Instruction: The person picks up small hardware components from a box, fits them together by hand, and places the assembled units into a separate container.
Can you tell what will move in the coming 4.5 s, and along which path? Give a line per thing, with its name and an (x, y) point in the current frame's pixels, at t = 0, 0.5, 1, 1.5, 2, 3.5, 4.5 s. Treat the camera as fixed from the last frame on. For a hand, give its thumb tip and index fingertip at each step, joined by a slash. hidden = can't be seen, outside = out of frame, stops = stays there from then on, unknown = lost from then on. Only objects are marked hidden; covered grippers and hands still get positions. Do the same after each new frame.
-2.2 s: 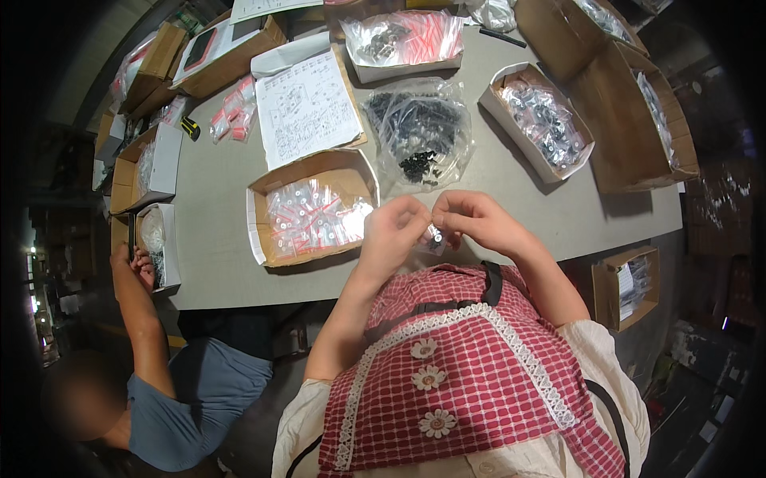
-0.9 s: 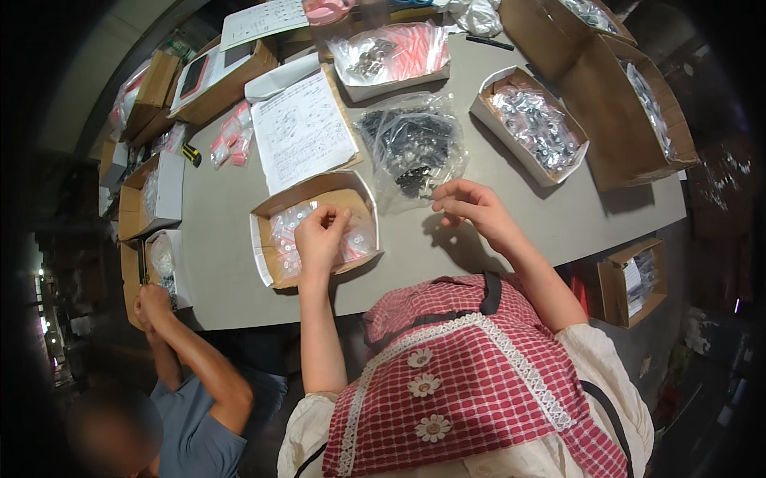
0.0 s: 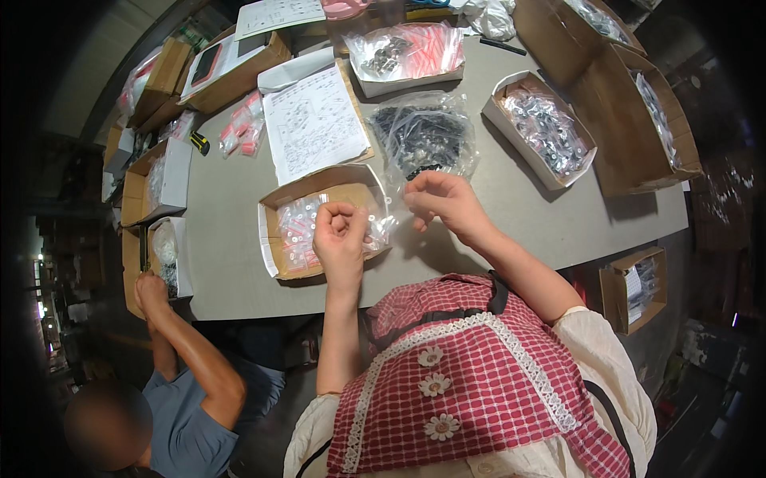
small clear zip bag: (379, 225) (381, 236) (401, 228) (419, 221) (424, 221) (430, 225) (425, 228)
left hand: (362, 209)/(353, 210) (398, 222)/(395, 225) (417, 240)/(411, 236) (421, 227)/(412, 210) (429, 231)/(418, 216) (437, 234)/(427, 216) (432, 230)/(426, 206)
right hand: (409, 199)/(408, 199) (405, 229)/(416, 232) (430, 228)/(441, 221) (436, 187)/(447, 195) (440, 176)/(440, 176) (456, 193)/(454, 185) (439, 222)/(433, 215)

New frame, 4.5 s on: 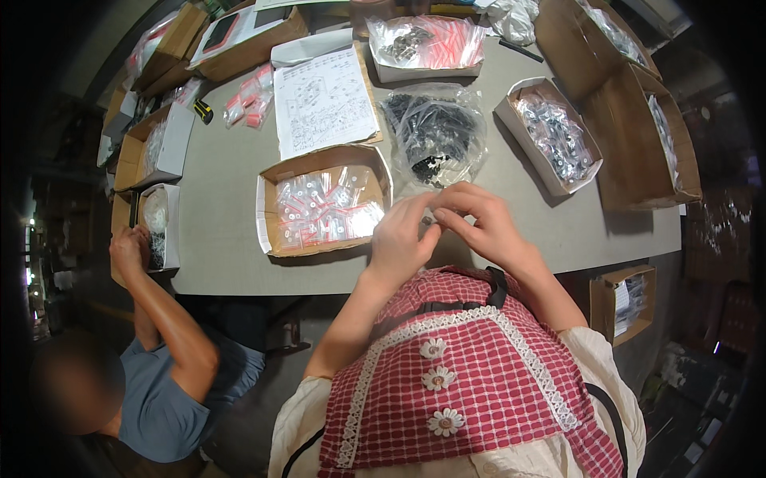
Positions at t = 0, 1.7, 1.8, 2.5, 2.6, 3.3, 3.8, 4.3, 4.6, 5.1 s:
small clear zip bag: (429, 217) (435, 236) (434, 237) (489, 198) (529, 142) hidden hidden hidden hidden hidden
small clear zip bag: hidden hidden hidden hidden hidden (378, 202) (406, 215) (419, 223) (420, 219) (422, 211)
left hand: (435, 221)/(432, 196) (426, 216)/(427, 219) (426, 216)/(426, 219) (397, 191)/(397, 193) (368, 183)/(358, 178) (360, 187)/(363, 187) (403, 205)/(390, 188) (422, 219)/(419, 225) (428, 232)/(421, 233) (426, 221)/(421, 203)
right hand: (443, 213)/(438, 206) (439, 222)/(436, 211) (438, 222)/(435, 212) (492, 184)/(489, 190) (528, 164)/(520, 165) (399, 219)/(398, 201) (419, 213)/(421, 213) (423, 229)/(435, 234) (438, 224)/(447, 226) (440, 191)/(447, 193)

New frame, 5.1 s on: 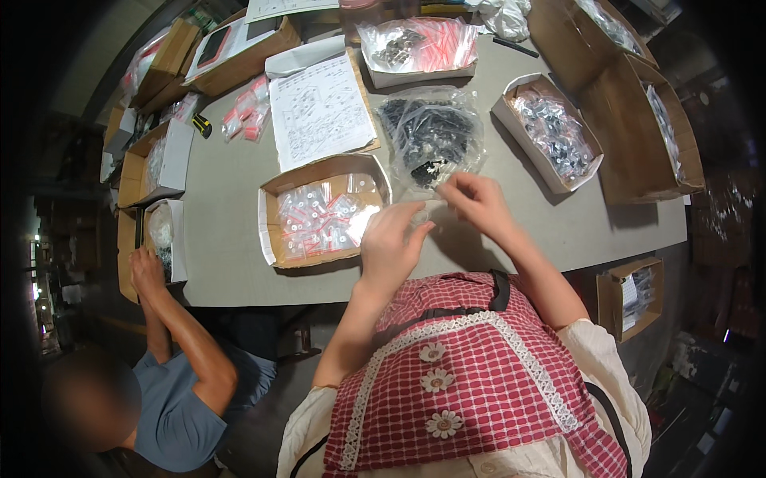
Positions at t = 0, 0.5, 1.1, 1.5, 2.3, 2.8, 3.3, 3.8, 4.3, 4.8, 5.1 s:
small clear zip bag: (423, 216) (426, 222) (438, 218) (440, 219) (410, 220) (334, 225) (315, 265) (337, 269) (403, 261) (454, 248) (456, 248)
left hand: (427, 226)/(420, 208) (435, 231)/(429, 214) (444, 224)/(436, 203) (446, 226)/(438, 204) (378, 209)/(416, 190) (300, 225)/(331, 196) (294, 269)/(303, 249) (311, 265)/(334, 242) (410, 272)/(401, 245) (449, 246)/(446, 240) (462, 245)/(457, 243)
right hand: (440, 194)/(447, 196) (446, 176)/(446, 174) (457, 203)/(446, 203) (455, 205)/(447, 198) (433, 232)/(428, 224) (434, 276)/(426, 273) (401, 253)/(382, 236) (393, 264)/(387, 254) (418, 259)/(410, 251) (469, 251)/(464, 237) (475, 250)/(471, 239)

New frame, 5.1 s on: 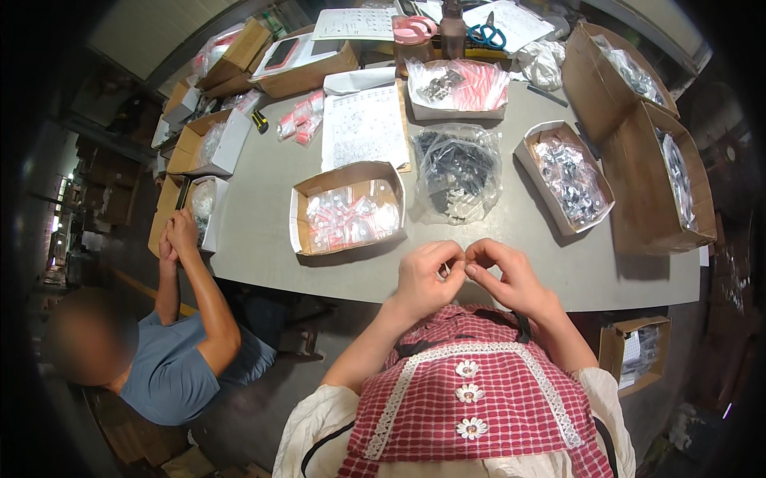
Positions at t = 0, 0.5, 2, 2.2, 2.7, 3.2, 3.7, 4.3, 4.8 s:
small clear zip bag: (458, 268) (491, 235) (537, 206) (537, 206) (537, 206) (537, 206) (537, 206) hidden hidden
small clear zip bag: hidden hidden (452, 250) (457, 241) (465, 256) (475, 261) (474, 244) (422, 238) (432, 240)
left hand: (462, 263)/(458, 260) (438, 230)/(435, 228) (447, 241)/(453, 229) (458, 250)/(457, 227) (465, 248)/(461, 233) (472, 258)/(466, 259) (474, 251)/(473, 230) (442, 241)/(430, 221) (445, 249)/(435, 229)
right hand: (472, 269)/(471, 259) (508, 228)/(507, 237) (488, 242)/(489, 214) (469, 249)/(471, 232) (476, 266)/(482, 268) (480, 256)/(484, 261) (490, 237)/(490, 243) (537, 200)/(534, 184) (470, 233)/(469, 223)

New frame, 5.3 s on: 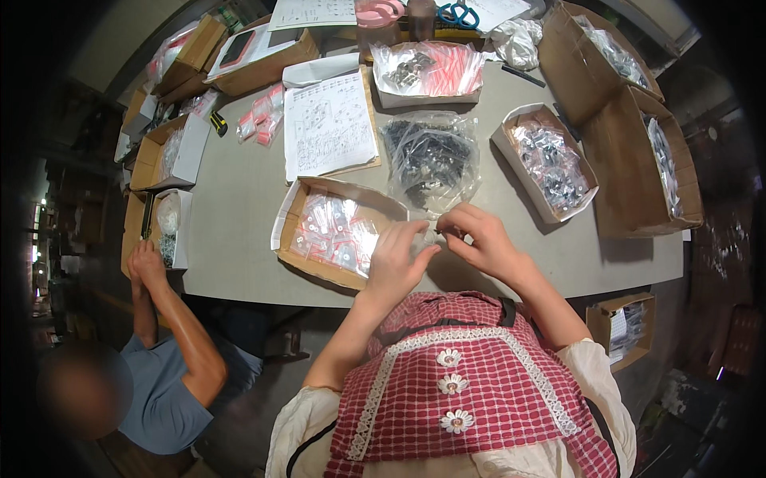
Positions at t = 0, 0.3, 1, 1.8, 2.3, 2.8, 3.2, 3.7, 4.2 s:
small clear zip bag: (427, 238) (428, 236) (414, 235) (424, 230) (416, 236) (426, 244) (439, 252) (441, 253) hidden
left hand: (435, 248)/(423, 227) (434, 248)/(423, 226) (422, 245)/(409, 224) (428, 241)/(418, 218) (422, 243)/(411, 222) (433, 244)/(429, 225) (431, 238)/(430, 240) (433, 240)/(432, 244) (377, 227)/(362, 224)
right hand: (449, 236)/(443, 224) (446, 223)/(440, 211) (442, 208)/(444, 204) (443, 227)/(439, 214) (451, 258)/(448, 250) (441, 236)/(439, 230) (444, 233)/(442, 232) (448, 245)/(454, 252) (507, 201)/(500, 201)

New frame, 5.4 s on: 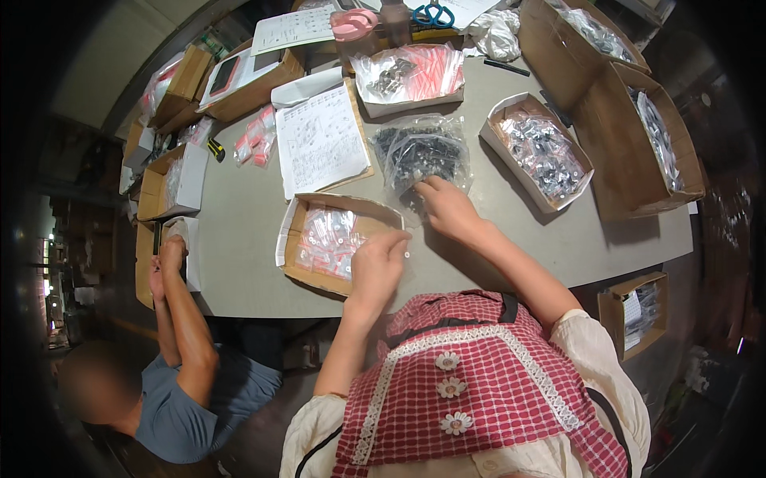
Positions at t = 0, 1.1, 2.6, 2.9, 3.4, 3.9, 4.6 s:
small clear zip bag: (405, 252) (421, 256) (425, 249) (429, 247) (429, 245) (440, 243) (389, 247)
left hand: (401, 243)/(400, 240) (419, 249)/(415, 229) (438, 254)/(428, 236) (442, 254)/(431, 235) (441, 253)/(429, 233) (445, 249)/(438, 224) (409, 249)/(396, 228)
right hand: (428, 209)/(417, 196) (433, 264)/(442, 263) (441, 213)/(442, 204) (435, 212)/(439, 204) (456, 205)/(447, 205) (462, 239)/(444, 223) (428, 294)/(415, 286)

